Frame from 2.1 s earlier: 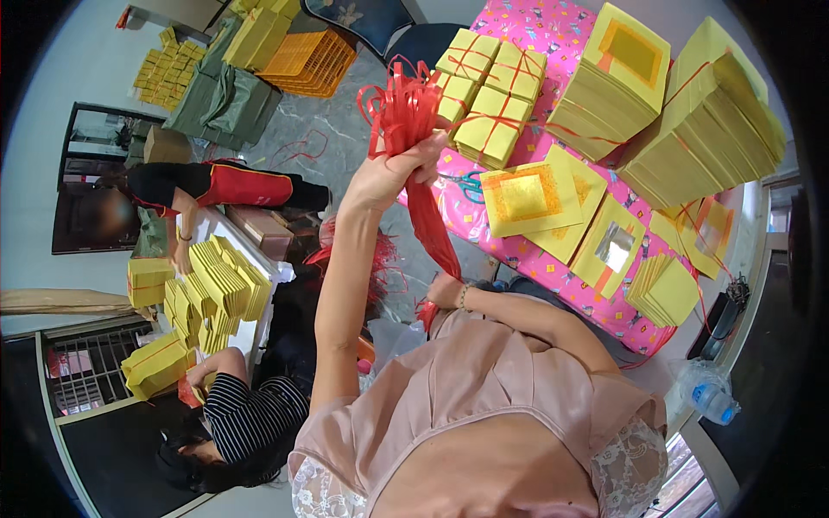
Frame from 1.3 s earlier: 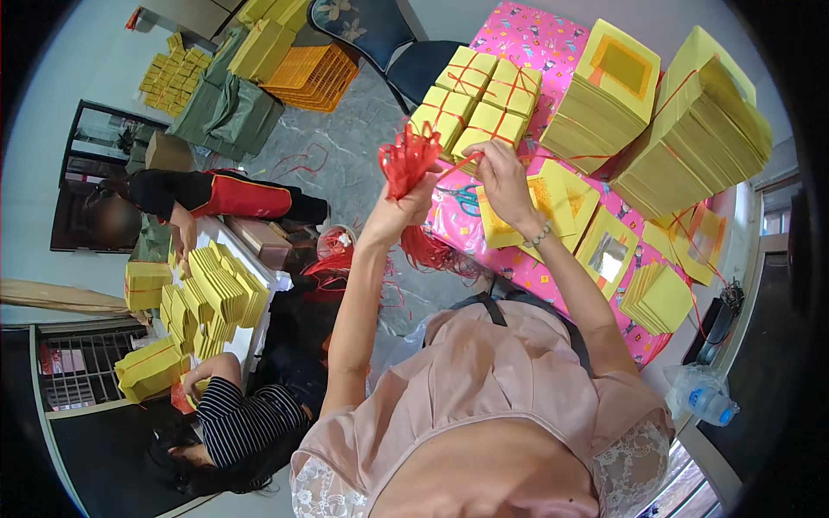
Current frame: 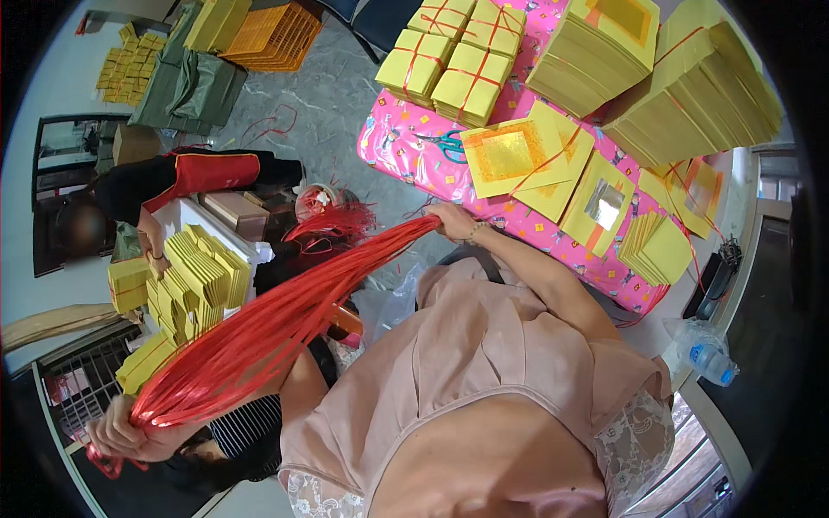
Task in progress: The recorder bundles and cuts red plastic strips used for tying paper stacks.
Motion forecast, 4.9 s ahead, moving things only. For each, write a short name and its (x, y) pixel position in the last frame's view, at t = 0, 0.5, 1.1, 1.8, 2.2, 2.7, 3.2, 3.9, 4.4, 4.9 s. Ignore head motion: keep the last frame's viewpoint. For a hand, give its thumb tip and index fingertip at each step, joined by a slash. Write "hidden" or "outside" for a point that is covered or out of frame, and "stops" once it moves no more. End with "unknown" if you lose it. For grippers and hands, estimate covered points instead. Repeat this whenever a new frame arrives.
bundle of red plastic strips: (259, 337) (354, 271) (412, 262) (364, 146) (363, 133) (338, 167) (357, 172) (365, 179) (369, 177) (370, 174)
yellow paper sheets with gold and orange square: (506, 155) (506, 155) (506, 155) (506, 155) (506, 155) (506, 155) (509, 157) (539, 159) (538, 142) (538, 142)
left hand: (101, 427)/(107, 434) (335, 233)/(302, 200) (426, 253)/(430, 252) (382, 115)/(380, 117) (368, 60)/(371, 64) (357, 140)/(354, 154) (372, 148)/(372, 159) (381, 158)/(379, 168) (381, 162)/(382, 171) (385, 156)/(386, 171)
right hand: (432, 226)/(430, 219) (398, 258)/(398, 250) (391, 304)/(392, 299) (408, 316)/(406, 308) (417, 297)/(411, 289) (516, 185)/(523, 168) (555, 164)/(572, 161) (581, 141)/(584, 140) (490, 148)/(488, 143) (463, 147)/(463, 140)

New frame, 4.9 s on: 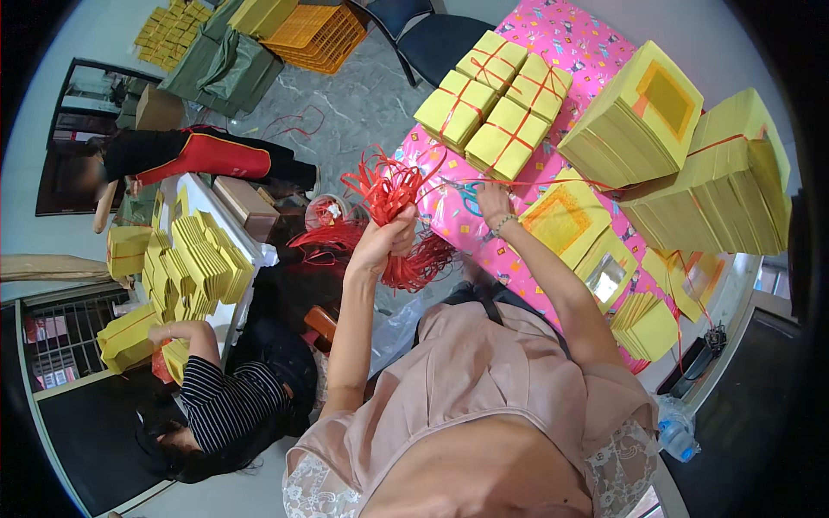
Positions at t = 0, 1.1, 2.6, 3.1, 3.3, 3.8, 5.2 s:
bundle of red plastic strips: (395, 220) (397, 201) (406, 209) (415, 214) (418, 215) (419, 215) (427, 208)
teal-handled scissors: (466, 192) (467, 203) (479, 229) (472, 235) (473, 224) (513, 227) (472, 250)
left hand: (413, 206)/(410, 220) (414, 192)/(415, 194) (423, 195)/(427, 203) (436, 206)/(433, 212) (442, 215)/(438, 220) (445, 222)/(441, 220) (458, 209)/(454, 211)
right hand: (483, 196)/(485, 188) (463, 217)/(458, 217) (515, 225)/(476, 244) (501, 238)/(465, 257) (502, 224)/(468, 245) (555, 231)/(501, 251) (491, 253)/(463, 266)

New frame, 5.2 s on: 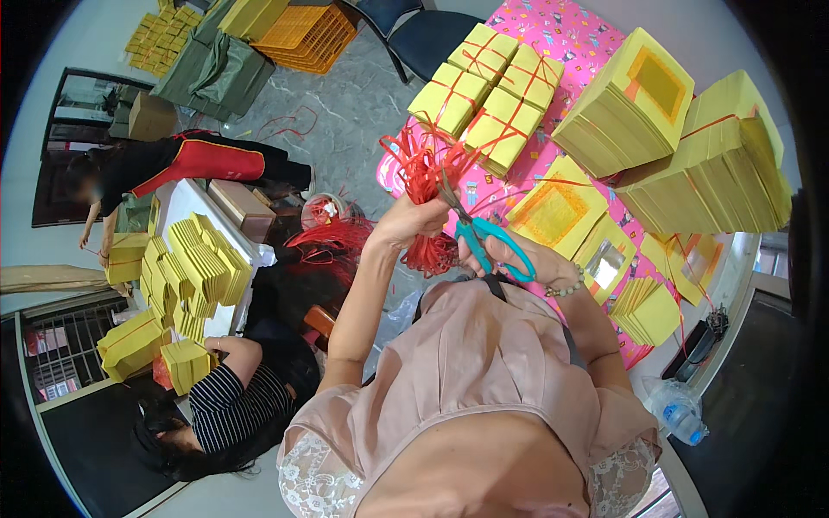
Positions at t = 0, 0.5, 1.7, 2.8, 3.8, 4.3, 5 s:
teal-handled scissors: (473, 231) (480, 226) (488, 235) (483, 242) (498, 230) stops
left hand: (455, 196)/(452, 199) (460, 200)/(452, 203) (460, 210)/(462, 195) (465, 212)/(467, 196) (437, 184)/(460, 202) (426, 175)/(453, 201) (435, 181)/(458, 207)
right hand: (491, 236)/(463, 253) (503, 233)/(476, 250) (496, 250)/(482, 259) (481, 264)/(477, 261) (503, 244)/(494, 258) (508, 235)/(496, 253) (512, 236)/(490, 258)

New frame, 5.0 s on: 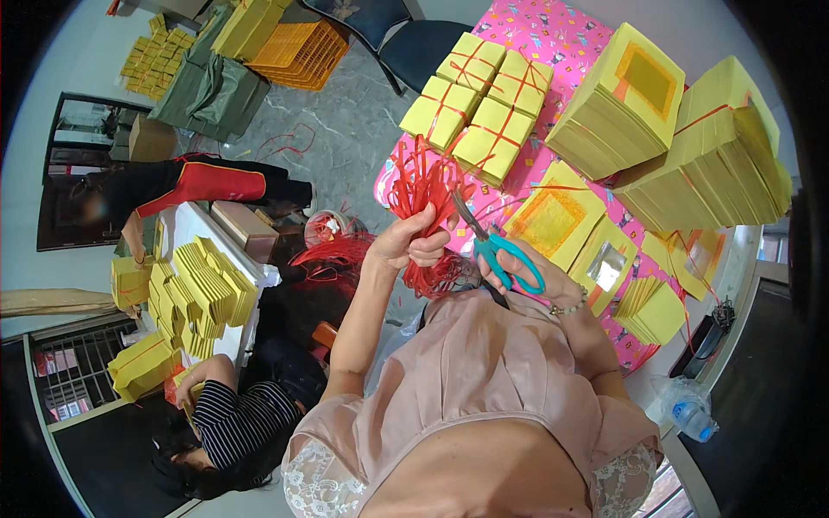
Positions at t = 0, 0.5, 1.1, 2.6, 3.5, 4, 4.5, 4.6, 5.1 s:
bundle of red plastic strips: (424, 218) (423, 219) (429, 236) (458, 238) (450, 238) (455, 245) (428, 231) (422, 230) (418, 225)
teal-handled scissors: (490, 245) (495, 244) (529, 242) (507, 266) (504, 256) (510, 252) (532, 239) (533, 241) (498, 249)
left hand: (426, 201)/(450, 225) (430, 209)/(447, 236) (440, 271)/(451, 231) (467, 258)/(473, 236) (461, 256)/(463, 227) (457, 260)/(463, 239) (449, 250)/(448, 236) (424, 245)/(445, 250) (392, 210)/(426, 244)
right hand: (503, 252)/(485, 273) (511, 251)/(489, 273) (560, 255)/(522, 273) (510, 258)/(498, 285) (519, 259)/(496, 286) (526, 236)/(501, 277) (571, 238)/(525, 279) (572, 238)/(528, 281) (531, 248)/(496, 286)

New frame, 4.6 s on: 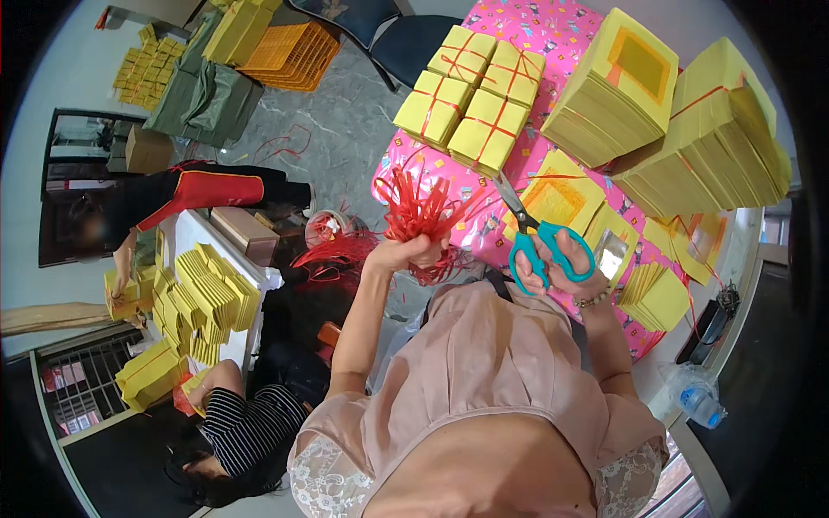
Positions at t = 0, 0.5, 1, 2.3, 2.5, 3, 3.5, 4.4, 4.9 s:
teal-handled scissors: (531, 232) (497, 242) (491, 240) (543, 235) (516, 262) (493, 251) (488, 247) (485, 261) (479, 261)
left hand: (422, 241)/(444, 244) (389, 207)/(424, 240) (397, 204)/(427, 239) (421, 208)/(440, 231) (440, 208)/(426, 240) (437, 206)/(435, 242) (448, 216)/(438, 241) (441, 239)/(454, 236) (443, 239)/(460, 223)
right hand: (571, 227)/(529, 272) (530, 239)/(497, 279) (518, 235)/(490, 272) (580, 256)/(527, 272) (556, 278)/(510, 292) (516, 258)/(487, 278) (495, 254)/(491, 277) (498, 266)/(486, 292) (490, 268)/(478, 291)

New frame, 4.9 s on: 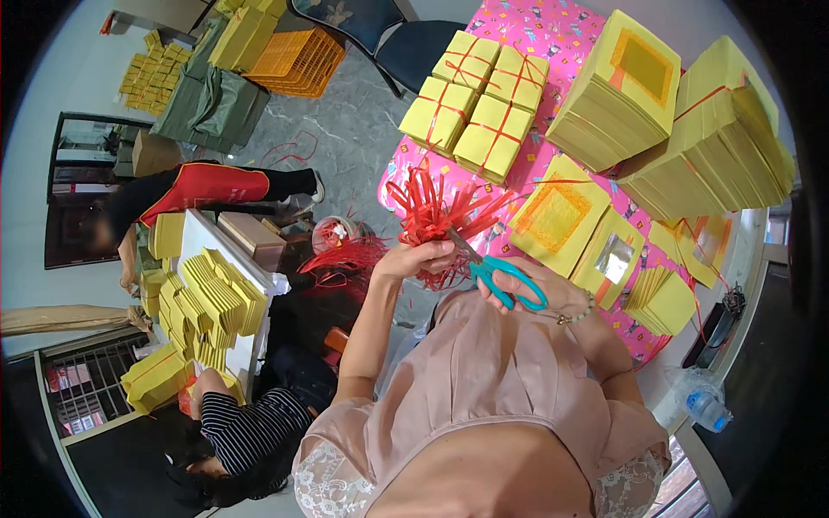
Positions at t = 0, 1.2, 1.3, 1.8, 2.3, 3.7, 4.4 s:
bundle of red plastic strips: (431, 227) (444, 232) (441, 226) (459, 200) (469, 200) (479, 205) (481, 202)
teal-handled scissors: (484, 267) (496, 253) (502, 247) (497, 260) (498, 247) (503, 236) (505, 234)
left hand: (448, 246)/(466, 229) (458, 251)/(462, 246) (458, 242)/(461, 239) (471, 210)/(471, 206) (478, 213)/(477, 202) (479, 221)/(484, 200) (486, 220)/(487, 204)
right hand: (495, 274)/(483, 297) (513, 248)/(498, 279) (523, 242)/(503, 274) (505, 274)/(489, 281) (504, 254)/(491, 271) (512, 244)/(497, 263) (531, 234)/(495, 265)

